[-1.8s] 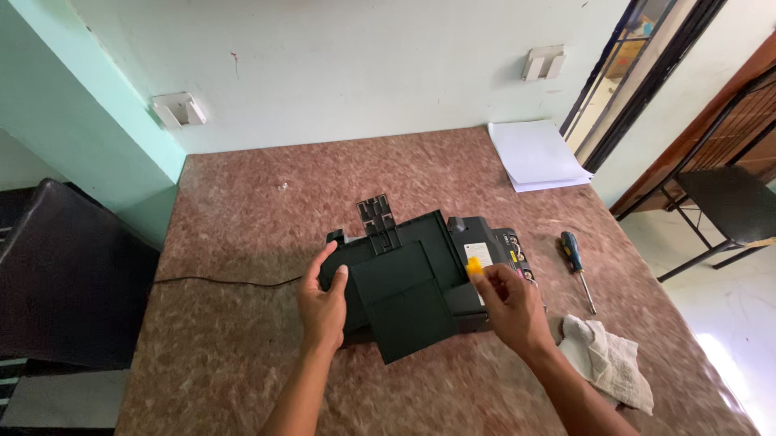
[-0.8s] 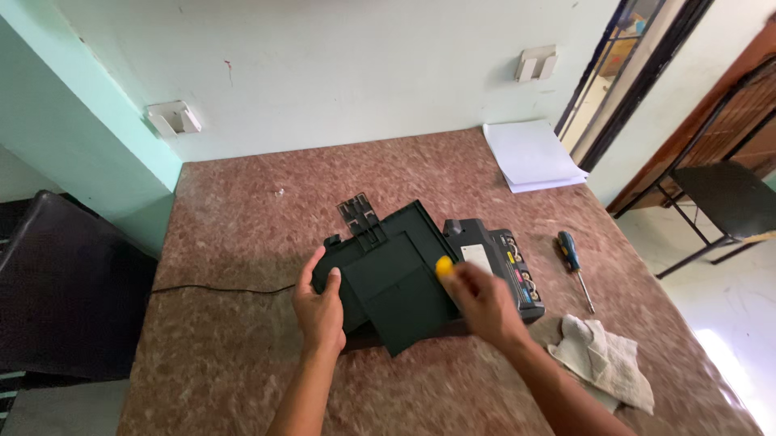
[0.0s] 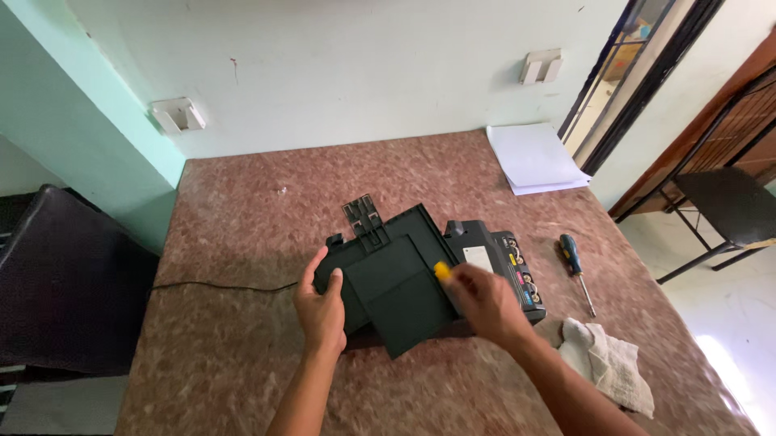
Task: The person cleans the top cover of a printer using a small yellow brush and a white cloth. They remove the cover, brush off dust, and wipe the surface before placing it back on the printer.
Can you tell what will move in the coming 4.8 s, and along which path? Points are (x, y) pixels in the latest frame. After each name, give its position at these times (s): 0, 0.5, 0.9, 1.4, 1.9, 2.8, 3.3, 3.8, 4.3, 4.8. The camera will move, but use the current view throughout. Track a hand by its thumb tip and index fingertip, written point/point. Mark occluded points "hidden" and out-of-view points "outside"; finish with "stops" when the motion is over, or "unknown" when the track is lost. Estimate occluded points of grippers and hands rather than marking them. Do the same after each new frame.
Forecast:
black plastic printer cover with extending tray: (395, 281) (396, 279) (396, 280) (404, 288) (416, 306) (426, 315) stops
small yellow brush: (444, 272) (443, 271) (456, 259) (464, 255) (461, 252) (439, 245) (445, 241) (434, 241) (421, 272) (421, 271)
left hand: (338, 271)/(330, 249) (340, 269)/(330, 247) (341, 269)/(330, 247) (354, 275)/(346, 253) (371, 280)/(368, 255) (384, 285)/(382, 259) stops
right hand: (454, 276)/(457, 274) (453, 277)/(458, 275) (465, 269)/(465, 268) (468, 263)/(475, 265) (463, 257)/(465, 250) (447, 255)/(449, 248) (446, 252)/(445, 248) (443, 243)/(445, 241) (429, 277)/(431, 270) (430, 280)/(432, 272)

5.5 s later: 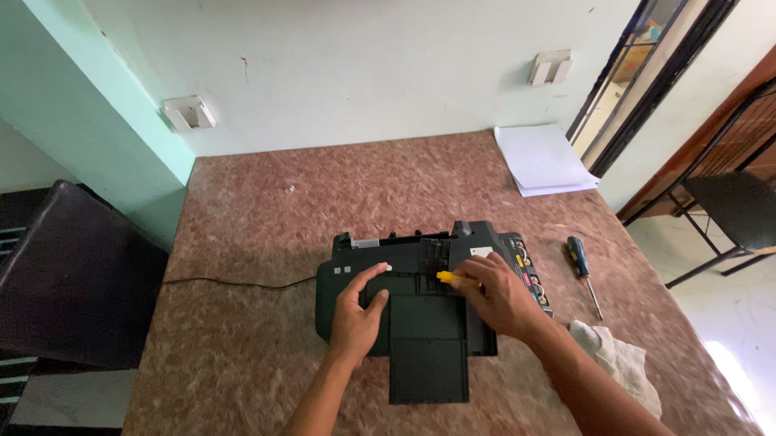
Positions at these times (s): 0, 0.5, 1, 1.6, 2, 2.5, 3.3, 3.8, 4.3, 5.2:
black plastic printer cover with extending tray: (428, 322) (437, 327) (444, 331) (430, 320) (395, 271) (392, 269) (375, 260) (376, 262) (410, 284) (424, 299)
small yellow brush: (449, 279) (404, 280) (390, 280) (391, 278) (388, 305) (400, 305) (422, 311) (429, 301) (416, 302) (432, 278)
left hand: (387, 290)/(387, 266) (401, 294)/(370, 255) (407, 296)/(392, 270) (388, 290)/(377, 268) (342, 271)/(339, 267) (338, 271)/(329, 266) (319, 268)/(297, 269) (322, 273)/(302, 276) (361, 274)/(340, 268) (375, 284)/(370, 273)
right hand: (454, 285)/(459, 282) (411, 287)/(412, 282) (397, 288)/(398, 281) (399, 284)/(403, 281) (391, 313)/(403, 322) (407, 309)/(417, 316) (427, 318)/(435, 325) (432, 307)/(437, 316) (422, 310)/(425, 302) (442, 287)/(438, 276)

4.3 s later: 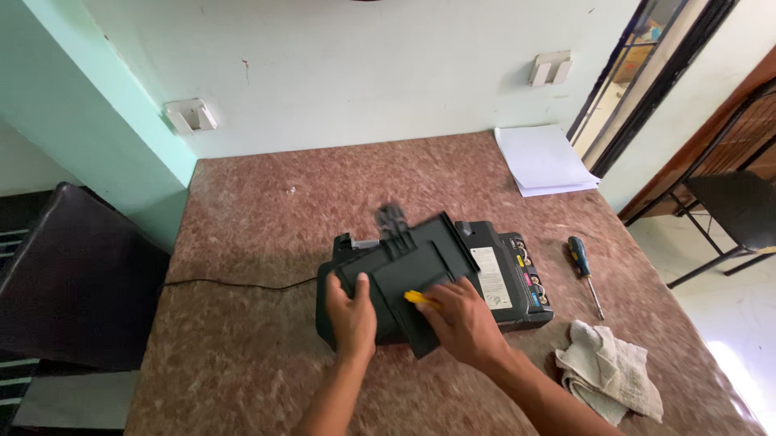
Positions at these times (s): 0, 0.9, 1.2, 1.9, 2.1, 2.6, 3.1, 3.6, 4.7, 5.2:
black plastic printer cover with extending tray: (411, 281) (425, 295) (435, 297) (420, 286) (435, 295) (411, 276) (414, 279) (423, 291) (399, 278) (408, 294)
small yellow brush: (416, 298) (433, 274) (404, 286) (457, 284) (462, 257) (463, 281) (462, 275) (474, 257) (476, 275) (441, 294)
left hand: (362, 271)/(341, 265) (376, 280)/(371, 270) (386, 282)/(375, 266) (371, 273)/(365, 260) (383, 276)/(376, 261) (359, 268)/(339, 258) (362, 271)/(346, 258) (371, 275)/(342, 263) (349, 269)/(333, 261) (359, 277)/(352, 264)
right hand: (422, 306)/(425, 298) (442, 283)/(438, 272) (414, 293)/(413, 284) (456, 286)/(463, 290) (462, 267)/(470, 270) (468, 286)/(474, 291) (472, 283)/(477, 282) (478, 260)/(484, 264) (481, 281)/(482, 286) (442, 302)/(442, 299)

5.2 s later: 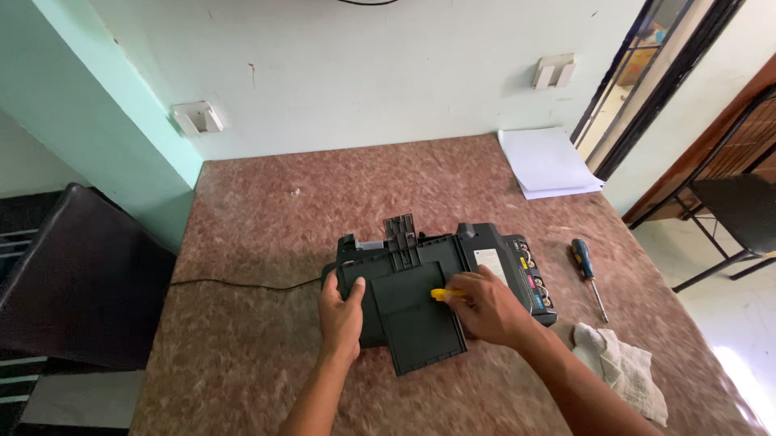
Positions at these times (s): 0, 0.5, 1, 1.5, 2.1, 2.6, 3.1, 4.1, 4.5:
black plastic printer cover with extending tray: (410, 294) (386, 260) (415, 267) (396, 269) (392, 257) (384, 256) (392, 258) stops
small yellow brush: (443, 294) (484, 269) (485, 260) (485, 249) (437, 266) (436, 276) (441, 267) (409, 318) (435, 282)
left hand: (361, 277)/(354, 264) (340, 279)/(327, 273) (385, 308)/(377, 284) (375, 285)/(383, 288) (374, 275)/(379, 281) (367, 277)/(373, 280) (376, 278)/(382, 285) stops
right hand: (444, 303)/(444, 300) (476, 276)/(480, 287) (471, 264)/(459, 263) (479, 257)/(475, 265) (441, 272)/(443, 281) (441, 279)/(443, 287) (444, 273)/(447, 281) (431, 320)/(426, 319) (446, 289)/(445, 286)

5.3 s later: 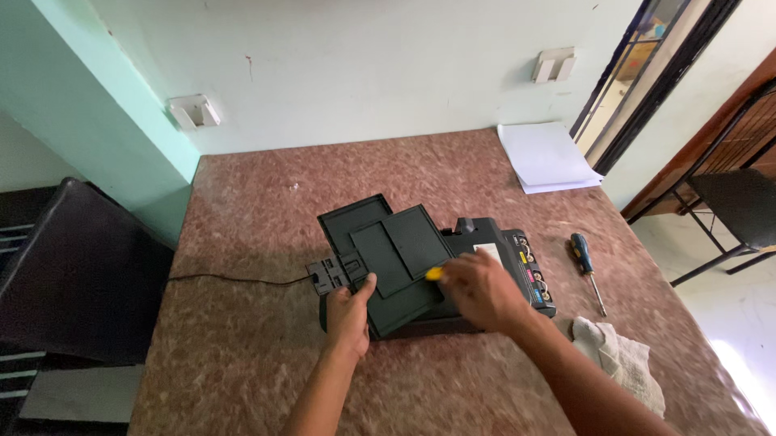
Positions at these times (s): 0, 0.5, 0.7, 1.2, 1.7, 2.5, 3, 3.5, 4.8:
black plastic printer cover with extending tray: (382, 262) (397, 267) (394, 262) (401, 268) (397, 269) (400, 270) (414, 272) (424, 280) (441, 300)
small yellow brush: (435, 275) (439, 256) (429, 280) (409, 299) (439, 283) (418, 281) (450, 219) (454, 225) (438, 227)
left hand: (372, 275)/(357, 300) (387, 283)/(391, 285) (382, 281)/(387, 282) (388, 285)/(390, 277) (389, 283)/(386, 303) (392, 290)/(394, 296) (399, 294)/(401, 310) (408, 300)/(390, 325) (422, 311)/(421, 318)
right hand: (446, 280)/(444, 278) (446, 262)/(448, 269) (434, 282)/(440, 293) (422, 302)/(427, 304) (448, 293)/(451, 294) (417, 287)/(423, 294) (448, 227)/(448, 237) (458, 228)/(458, 239) (446, 230)/(450, 227)

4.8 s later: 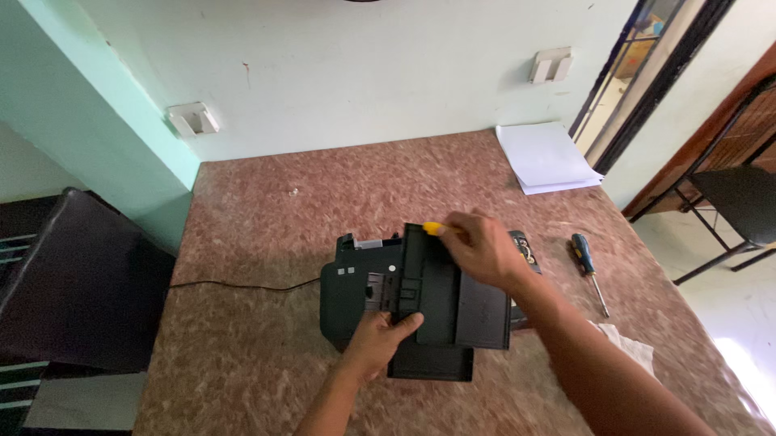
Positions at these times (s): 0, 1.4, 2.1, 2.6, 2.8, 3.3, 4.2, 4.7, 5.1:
black plastic printer cover with extending tray: (439, 303) (397, 269) (404, 274) (400, 272) (400, 269) (418, 285) (409, 280) (407, 294) (403, 293)
small yellow brush: (434, 229) (488, 228) (474, 241) (467, 236) (474, 235) (508, 225) (465, 243) (428, 265) (420, 270)
left hand: (420, 314)/(420, 321) (375, 296)/(380, 298) (383, 294)/(388, 300) (375, 291)/(379, 293) (379, 279)/(367, 305) (394, 295)/(382, 314) (392, 289)/(403, 302) (396, 299)/(405, 311) (393, 295)/(400, 319)
right hand: (443, 232)/(447, 229) (482, 241)/(476, 250) (472, 251)/(469, 263) (465, 247)/(461, 259) (481, 238)/(473, 258) (528, 214)/(498, 229) (480, 248)/(464, 259) (442, 262)/(436, 277) (438, 268)/(434, 283)

